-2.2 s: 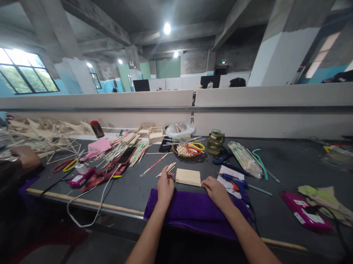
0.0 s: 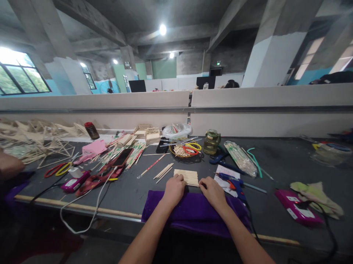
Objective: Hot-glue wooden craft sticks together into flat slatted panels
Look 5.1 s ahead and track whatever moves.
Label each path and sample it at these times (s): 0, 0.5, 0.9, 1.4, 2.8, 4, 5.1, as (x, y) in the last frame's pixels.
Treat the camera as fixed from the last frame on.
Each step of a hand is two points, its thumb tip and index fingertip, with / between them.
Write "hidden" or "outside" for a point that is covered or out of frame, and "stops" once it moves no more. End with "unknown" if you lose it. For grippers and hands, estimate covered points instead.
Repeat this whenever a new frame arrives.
thin wooden craft stick: hidden hidden hidden (144, 163) (176, 179) (187, 183) (187, 182)
left hand: (185, 184)/(186, 189) (163, 177)/(162, 177) (158, 173)/(160, 174) (148, 170)/(148, 169) (170, 173)/(173, 173) (172, 182)/(175, 183) (173, 182)/(174, 182)
right hand: (202, 185)/(200, 187) (201, 184)/(199, 187) (199, 181)/(198, 184) (173, 166)/(170, 167) (184, 179)/(184, 180) (203, 184)/(200, 184) (203, 183)/(200, 186)

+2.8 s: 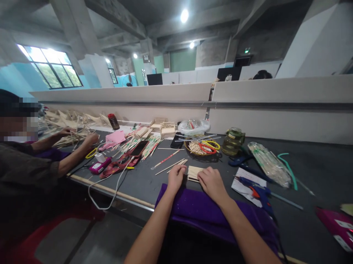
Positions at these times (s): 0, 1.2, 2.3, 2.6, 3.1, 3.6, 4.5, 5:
slatted wooden stick panel: (197, 174) (197, 174) (197, 174) (197, 174) (197, 174) (197, 174) (205, 176) (203, 177)
thin wooden craft stick: (190, 176) (201, 181) (201, 181) (200, 181) (201, 181) (201, 181) hidden hidden
left hand: (184, 169)/(187, 169) (186, 178)/(188, 179) (186, 178)/(188, 178) (185, 178)/(187, 178) (185, 178)/(188, 179) (183, 177)/(186, 172) (198, 185)/(200, 172) (196, 168)/(197, 167)
right hand: (198, 177)/(198, 178) (219, 185)/(215, 185) (220, 184)/(215, 186) (220, 185)/(216, 186) (219, 185)/(214, 186) (220, 185)/(216, 183) (222, 185)/(216, 180) (220, 185)/(214, 182)

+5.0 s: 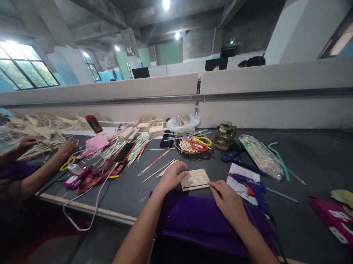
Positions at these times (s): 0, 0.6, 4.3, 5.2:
blue hot glue gun: (254, 187) (254, 187) (269, 190) (239, 180)
slatted wooden stick panel: (195, 180) (194, 177) (201, 175) (201, 175)
left hand: (187, 172)/(188, 170) (192, 193)/(196, 188) (213, 191)/(204, 176) (212, 190)/(204, 175)
right hand: (213, 188)/(207, 185) (201, 199)/(195, 186) (261, 196)/(269, 202) (238, 188)/(238, 196)

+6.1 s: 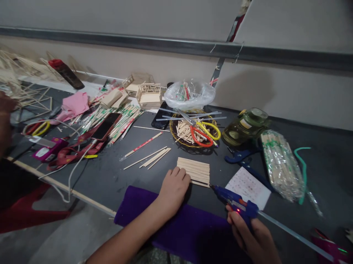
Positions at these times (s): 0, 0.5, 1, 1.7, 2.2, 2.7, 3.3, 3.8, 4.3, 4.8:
blue hot glue gun: (238, 202) (239, 204) (240, 207) (236, 205) (236, 205) (236, 205) (236, 205) (234, 209) (198, 192) (196, 191)
thin wooden craft stick: hidden hidden (191, 179) (178, 160) (169, 154) (168, 155) (169, 155) (165, 156) stops
left hand: (187, 182)/(188, 182) (187, 180)/(186, 179) (173, 176)/(175, 179) (167, 174)/(165, 175) (163, 171)/(164, 166) (164, 169)/(165, 166) (163, 170)/(164, 167) (162, 171)/(163, 168) (160, 171)/(162, 168) (159, 171)/(162, 169)
right hand: (231, 214)/(227, 215) (232, 213)/(228, 214) (232, 215)/(227, 215) (229, 214)/(225, 211) (227, 212)/(227, 223) (227, 213)/(230, 230) (226, 213)/(231, 231) (225, 219)/(221, 221) (190, 201)/(192, 200) (187, 198)/(191, 200)

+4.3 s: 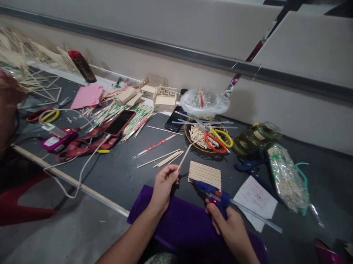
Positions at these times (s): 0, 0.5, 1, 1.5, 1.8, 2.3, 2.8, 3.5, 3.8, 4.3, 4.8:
blue hot glue gun: (215, 195) (212, 194) (212, 194) (212, 194) (213, 194) (215, 195) (222, 198) (294, 211) (273, 200) (284, 210) (274, 211)
thin wooden craft stick: (184, 157) (185, 158) (186, 158) (186, 158) (185, 158) (186, 156) (187, 159) (196, 168) (205, 176) (206, 179) (206, 182)
left hand: (180, 170)/(180, 169) (180, 171)/(180, 169) (180, 171)/(180, 170) (180, 171)/(180, 169) (180, 171)/(180, 169) (180, 171)/(180, 169) (182, 173)/(181, 170) (186, 176)/(188, 177) (188, 179)/(193, 179) stops
right hand: (209, 203)/(206, 203) (206, 200)/(205, 204) (205, 199)/(205, 209) (205, 199)/(205, 208) (205, 199)/(206, 209) (209, 202)/(211, 217) (219, 206)/(214, 215) (283, 218)/(281, 222) (276, 207)/(271, 207) (291, 219)/(288, 213) (234, 201)/(228, 193)

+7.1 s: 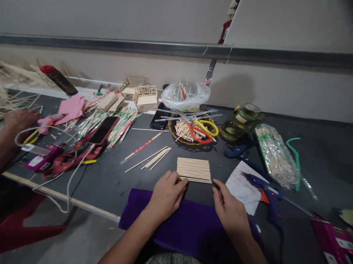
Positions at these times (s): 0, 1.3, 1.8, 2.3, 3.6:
left hand: (184, 187)/(189, 182) (182, 186)/(185, 179) (180, 186)/(185, 176) (180, 185)/(185, 176) (175, 179)/(176, 175)
right hand: (216, 190)/(214, 181) (203, 193)/(197, 179) (204, 193)/(198, 180) (203, 192)/(197, 180) (194, 188)/(190, 185)

